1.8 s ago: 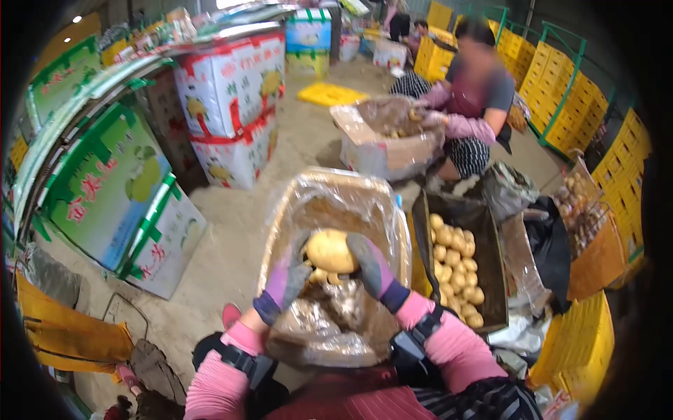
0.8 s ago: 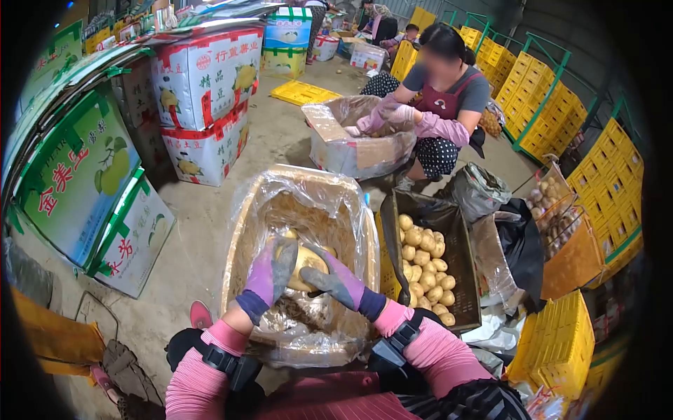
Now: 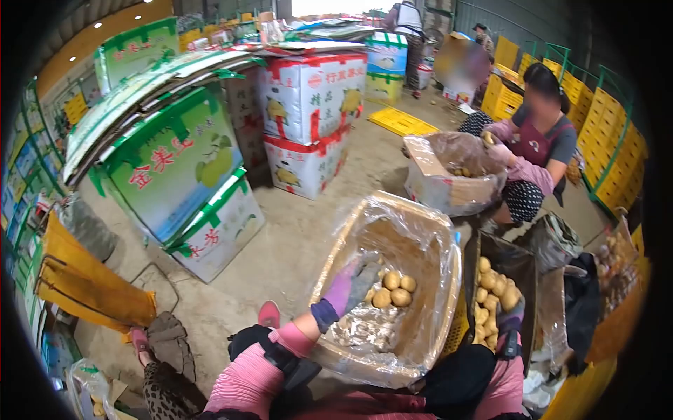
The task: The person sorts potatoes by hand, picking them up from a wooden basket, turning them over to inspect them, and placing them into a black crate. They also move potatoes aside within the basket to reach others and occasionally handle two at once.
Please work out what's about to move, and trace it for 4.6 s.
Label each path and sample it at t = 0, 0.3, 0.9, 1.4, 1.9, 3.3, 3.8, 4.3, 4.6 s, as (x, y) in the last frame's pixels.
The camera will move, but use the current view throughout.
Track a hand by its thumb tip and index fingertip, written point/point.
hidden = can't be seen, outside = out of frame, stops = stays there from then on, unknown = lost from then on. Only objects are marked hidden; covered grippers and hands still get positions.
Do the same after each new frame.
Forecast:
dirt-spotted yellow potato: hidden hidden (375, 288) (375, 292) (446, 283) hidden hidden hidden hidden
smooth oblong yellow potato: (382, 298) (382, 298) (382, 298) (382, 298) hidden (390, 292) (448, 300) (480, 290) (476, 288)
left hand: (376, 269)/(376, 257) (369, 275)/(372, 263) (376, 297)/(371, 284) (380, 295)/(376, 285) (435, 270)/(446, 273) (392, 287)/(394, 291) (443, 308)/(452, 288) (399, 300)/(396, 298) (355, 300)/(358, 288)
right hand: (522, 295)/(514, 288) (539, 265)/(535, 247) (484, 268)/(475, 259) (484, 269)/(473, 267) (449, 303)/(464, 269) (503, 267)/(489, 263) (444, 309)/(452, 279) (482, 278)/(472, 275) (493, 266)/(466, 275)

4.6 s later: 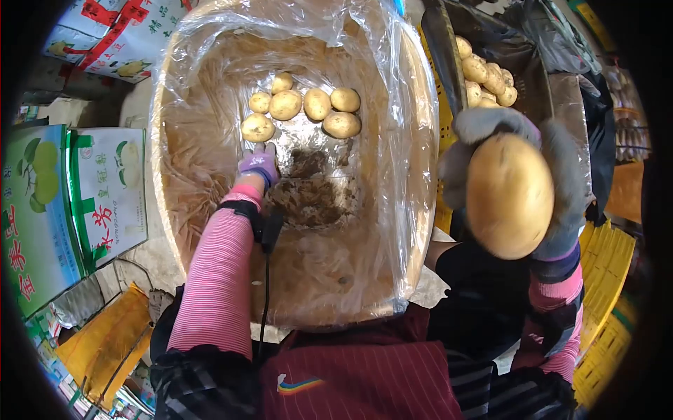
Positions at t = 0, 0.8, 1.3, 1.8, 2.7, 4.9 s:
smooth oblong yellow potato: (509, 194) (422, 311) (352, 336) (308, 318) (524, 164) hidden
round dirt-spotted yellow potato: (287, 171) (311, 166) (261, 220) (266, 189) (532, 151) hidden
large oval yellow potato: (341, 125) (341, 125) (341, 125) (341, 125) (341, 125) (307, 123)
left hand: (273, 165)/(271, 144) (304, 188)/(322, 137) (229, 343)/(211, 230) (274, 244)/(199, 167) (312, 226)/(316, 212) (303, 110)/(325, 99)
right hand: (566, 119)/(461, 121) (393, 284)/(357, 200) (302, 316)/(305, 200) (270, 281)/(292, 161) (518, 157)/(524, 142) (377, 135)/(347, 65)

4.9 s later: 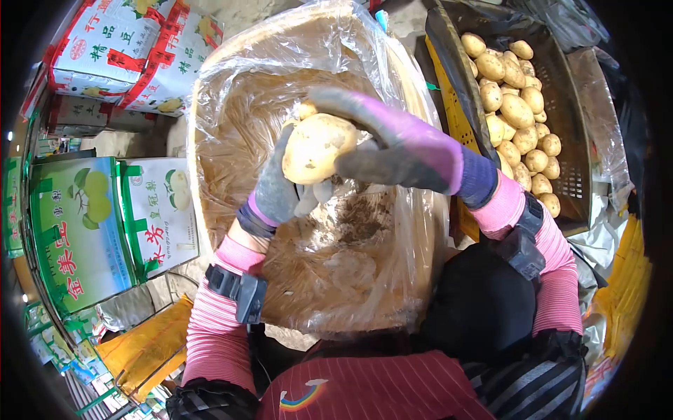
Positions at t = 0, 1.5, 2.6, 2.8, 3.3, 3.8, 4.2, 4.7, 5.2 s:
large oval yellow potato: (319, 148) (421, 136) (432, 222) (425, 211) (414, 202) (475, 174) (521, 90) hidden hidden
dirt-spotted yellow potato: hidden (327, 125) (401, 149) (402, 141) (389, 140) (471, 84) hidden hidden hidden
left hand: (294, 143)/(321, 127) (327, 129)/(326, 111) (325, 111)/(322, 80) (362, 130)/(345, 86) (336, 128)/(322, 91) (348, 101)/(346, 84) (325, 155)/(318, 144) (334, 136)/(315, 113) (280, 101)/(336, 109)
right hand: (342, 159)/(320, 98) (424, 62)/(379, 71) (386, 193)/(374, 96) (379, 189)/(372, 95) (372, 185)/(367, 92) (471, 116)/(439, 72) (522, 91)/(521, 77) (505, 57)/(485, 50) (428, 100)/(413, 37)

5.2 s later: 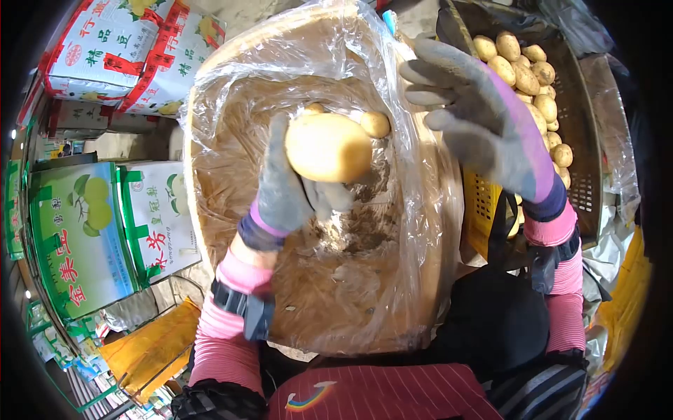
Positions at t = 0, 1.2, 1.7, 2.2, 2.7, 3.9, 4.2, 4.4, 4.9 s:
yellow potato with dirt patches: hidden (304, 131) (336, 168) (354, 189) (392, 117) (398, 118) (392, 170) (376, 185) (399, 188)
round yellow potato: (313, 109) (313, 109) (313, 109) (313, 109) (313, 109) (307, 125) (284, 141) (292, 143) (348, 113)
left hand: (277, 116)/(341, 124) (307, 135)/(310, 118) (317, 211)/(322, 126) (337, 217)/(334, 145) (332, 170)/(335, 156) (295, 119)/(307, 115) (260, 137)/(281, 126) (252, 146)/(279, 116) (286, 153)/(284, 142)
right hand: (449, 127)/(431, 45) (534, 62)/(503, 45) (384, 202)/(363, 120) (376, 167)/(363, 135) (430, 124)/(385, 81) (419, 106)/(379, 87) (377, 149)/(348, 120) (340, 183)/(327, 100) (367, 162)/(353, 72)

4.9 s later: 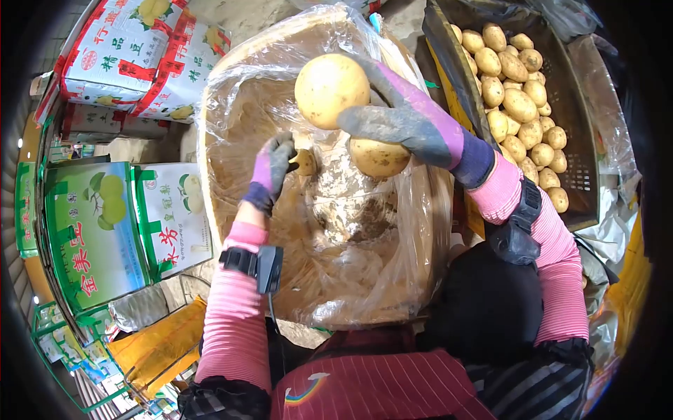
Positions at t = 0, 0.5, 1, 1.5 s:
yellow potato with dirt patches: (380, 150) (399, 129) (403, 119) (551, 188)
round yellow potato: (332, 91) (368, 64) (367, 53) (555, 124)
round speckled yellow potato: (303, 162) (304, 154) (306, 143) (519, 148)
left hand: (290, 143)/(289, 135) (318, 163)/(303, 144) (281, 131)/(315, 126) (495, 101)/(493, 99)
right hand: (344, 122)/(336, 62) (401, 84)/(384, 64) (393, 75)/(367, 50) (571, 147)/(541, 127)

